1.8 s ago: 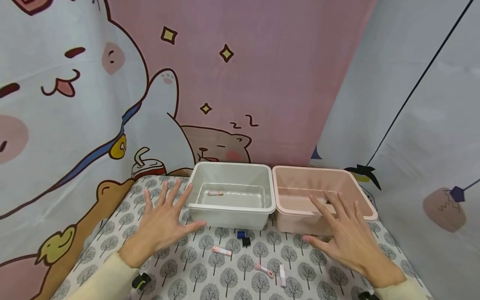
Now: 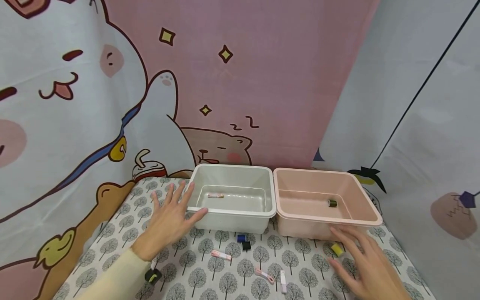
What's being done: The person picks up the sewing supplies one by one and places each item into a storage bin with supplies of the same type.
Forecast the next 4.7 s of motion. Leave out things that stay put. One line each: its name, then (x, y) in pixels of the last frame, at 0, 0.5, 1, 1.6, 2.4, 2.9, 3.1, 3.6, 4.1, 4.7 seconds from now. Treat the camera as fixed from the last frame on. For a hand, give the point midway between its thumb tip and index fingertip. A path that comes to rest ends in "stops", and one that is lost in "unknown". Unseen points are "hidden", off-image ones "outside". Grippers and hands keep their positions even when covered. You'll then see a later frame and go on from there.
yellow thread spool: (337, 249) (337, 249) (337, 249) (337, 249) (329, 254) (327, 261) (327, 260) (325, 256) (322, 248) (320, 220)
right hand: (334, 247) (336, 251) (338, 253) (336, 252) (332, 258) (329, 263) (329, 263) (327, 258) (324, 249) (322, 221)

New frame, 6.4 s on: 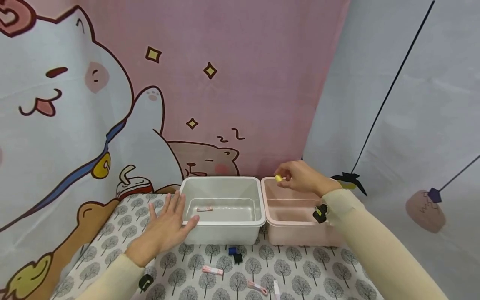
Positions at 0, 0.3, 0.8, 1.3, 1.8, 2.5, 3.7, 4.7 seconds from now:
yellow thread spool: (278, 178) (276, 178) (276, 178) (272, 215) hidden hidden hidden hidden
right hand: (282, 181) (280, 181) (280, 181) (278, 180) (278, 183) (280, 197) (278, 228) (270, 255)

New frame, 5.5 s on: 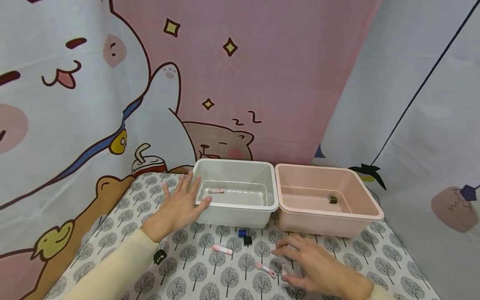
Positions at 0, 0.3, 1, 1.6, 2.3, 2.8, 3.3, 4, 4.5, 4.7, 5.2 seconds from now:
pink and white thread skein: (284, 274) (284, 274) (284, 274) (283, 272) (279, 261) (272, 245) (268, 227) (264, 192) (264, 176) (263, 173) (262, 168)
right hand: (281, 266) (281, 275) (285, 281) (283, 276) (280, 260) (274, 249) (271, 229) (267, 194) (267, 179) (266, 176) (266, 171)

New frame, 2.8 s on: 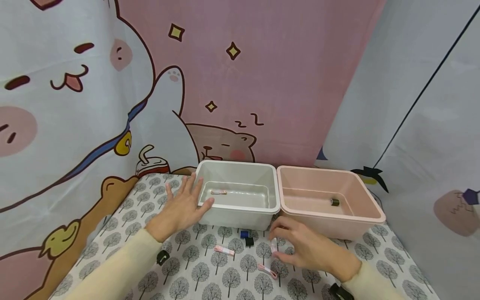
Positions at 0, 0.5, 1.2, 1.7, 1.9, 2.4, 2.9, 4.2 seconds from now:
pink and white thread skein: (274, 246) (270, 228) (266, 194) (265, 178) (265, 175) (265, 170) (264, 169) (251, 201)
right hand: (276, 250) (272, 231) (269, 195) (269, 181) (268, 178) (268, 172) (267, 171) (271, 180)

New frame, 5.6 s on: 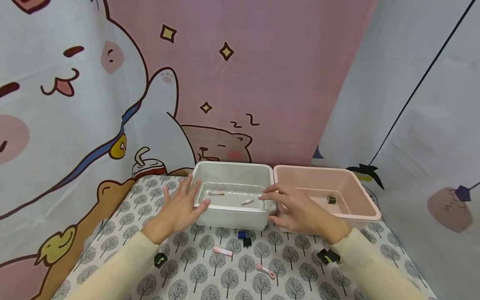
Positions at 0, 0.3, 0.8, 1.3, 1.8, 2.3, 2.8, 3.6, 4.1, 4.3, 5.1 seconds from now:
pink and white thread skein: (265, 271) (265, 271) (265, 271) (265, 271) (265, 271) (265, 271) (265, 270) (264, 267) (263, 263) (263, 260) (262, 244)
right hand: (269, 210) (269, 221) (267, 236) (264, 253) (265, 265) (267, 273) (267, 273) (267, 273) (266, 269) (266, 266) (264, 248)

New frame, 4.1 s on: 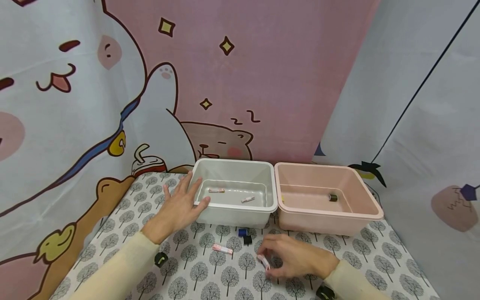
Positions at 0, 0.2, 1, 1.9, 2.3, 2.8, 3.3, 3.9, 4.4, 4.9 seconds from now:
pink and white thread skein: (264, 262) (263, 259) (263, 243) (258, 200) (254, 187) (249, 175) (248, 168) (246, 167) (238, 193) (238, 193)
right hand: (266, 268) (266, 265) (265, 247) (261, 203) (256, 189) (251, 177) (250, 171) (248, 169) (248, 170) (252, 175)

